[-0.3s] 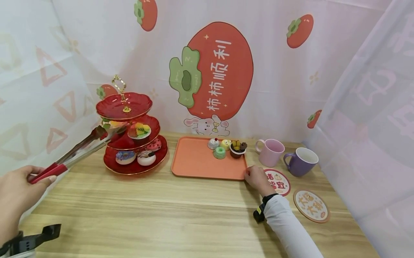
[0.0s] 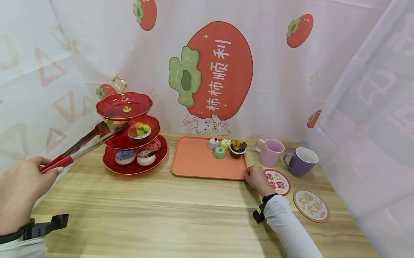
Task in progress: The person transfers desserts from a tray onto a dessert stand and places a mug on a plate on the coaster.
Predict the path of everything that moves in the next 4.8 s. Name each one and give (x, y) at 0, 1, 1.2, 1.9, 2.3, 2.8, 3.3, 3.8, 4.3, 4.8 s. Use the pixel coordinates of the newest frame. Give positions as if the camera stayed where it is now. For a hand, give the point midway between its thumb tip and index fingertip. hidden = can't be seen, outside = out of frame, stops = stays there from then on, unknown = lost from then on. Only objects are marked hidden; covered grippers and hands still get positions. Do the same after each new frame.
metal tongs with red handles: (82, 148) (88, 145) (89, 144) (86, 145) (78, 149) (70, 155) (64, 157) (55, 171) (76, 174) (95, 175)
left hand: (47, 168) (59, 166) (59, 166) (56, 168) (46, 172) (37, 176) (30, 177) (10, 197) (29, 201) (53, 197)

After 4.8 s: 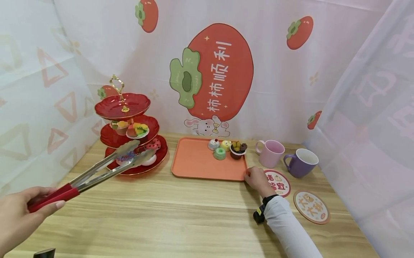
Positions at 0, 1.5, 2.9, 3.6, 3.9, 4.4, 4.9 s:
metal tongs with red handles: (96, 174) (167, 161) (202, 159) (213, 160) (216, 158) stops
left hand: (55, 195) (140, 172) (181, 170) (193, 171) (196, 169) (201, 169) (200, 167)

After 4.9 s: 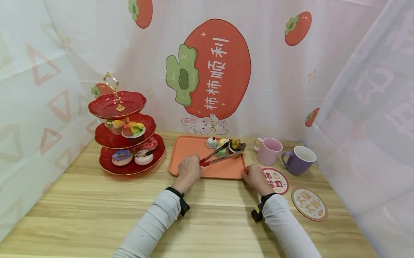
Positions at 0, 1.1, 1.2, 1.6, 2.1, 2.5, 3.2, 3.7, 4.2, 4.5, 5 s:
metal tongs with red handles: (216, 156) (209, 159) (204, 160) (193, 162) (176, 163) (153, 162) (109, 159) (89, 162) (71, 166) (63, 169) (59, 163)
chocolate cupcake with yellow fruit: (237, 147) (235, 149) (232, 148) (224, 149) (209, 148) (189, 143) (149, 131) (130, 131) (115, 131) (108, 132) (103, 130)
left hand: (197, 166) (187, 170) (183, 171) (170, 174) (148, 178) (125, 179) (76, 183) (52, 188) (31, 196) (19, 201) (18, 193)

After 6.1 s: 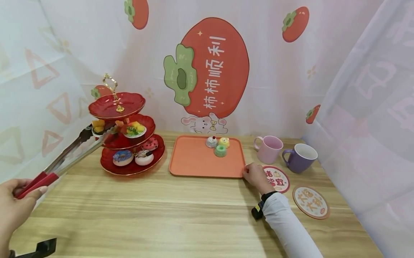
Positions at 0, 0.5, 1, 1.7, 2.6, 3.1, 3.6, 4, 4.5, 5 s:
metal tongs with red handles: (67, 158) (73, 161) (76, 159) (76, 157) (67, 156) (68, 158) (70, 162) (68, 167) (77, 174) (99, 176)
chocolate cupcake with yellow fruit: (102, 129) (109, 131) (110, 132) stops
left hand: (30, 187) (39, 186) (41, 185) (41, 184) (31, 183) (30, 185) (31, 195) (29, 202) (37, 206) (63, 203)

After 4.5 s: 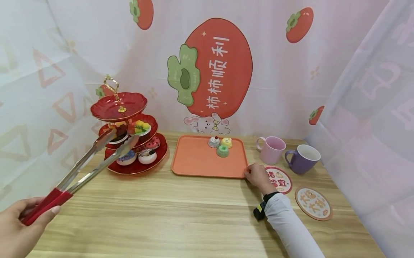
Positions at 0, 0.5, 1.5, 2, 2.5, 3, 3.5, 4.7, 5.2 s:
metal tongs with red handles: (82, 173) (103, 175) (134, 171) (155, 164) (166, 161) (179, 158) (184, 157) (194, 153) (194, 153)
left hand: (42, 204) (68, 201) (106, 190) (128, 182) (143, 177) (156, 171) (161, 171) (174, 168) (173, 166)

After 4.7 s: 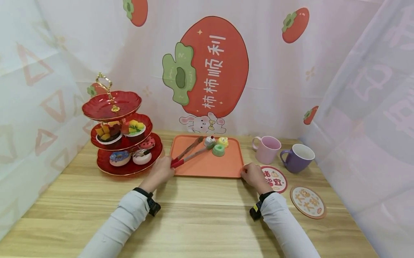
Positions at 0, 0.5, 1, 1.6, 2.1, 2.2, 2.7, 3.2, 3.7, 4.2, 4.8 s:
metal tongs with red handles: (190, 153) (190, 154) (189, 154) (180, 155) (168, 151) (166, 151) (157, 147) (144, 140) (122, 129) (101, 123) (95, 121)
small white cake with cherry: (210, 142) (211, 143) (211, 143) (205, 142) (199, 134) (198, 133) (194, 127) (183, 115) (162, 100) (141, 92) (129, 92)
left hand: (169, 168) (169, 167) (167, 167) (155, 168) (142, 165) (140, 164) (127, 163) (109, 157) (85, 151) (65, 149) (55, 153)

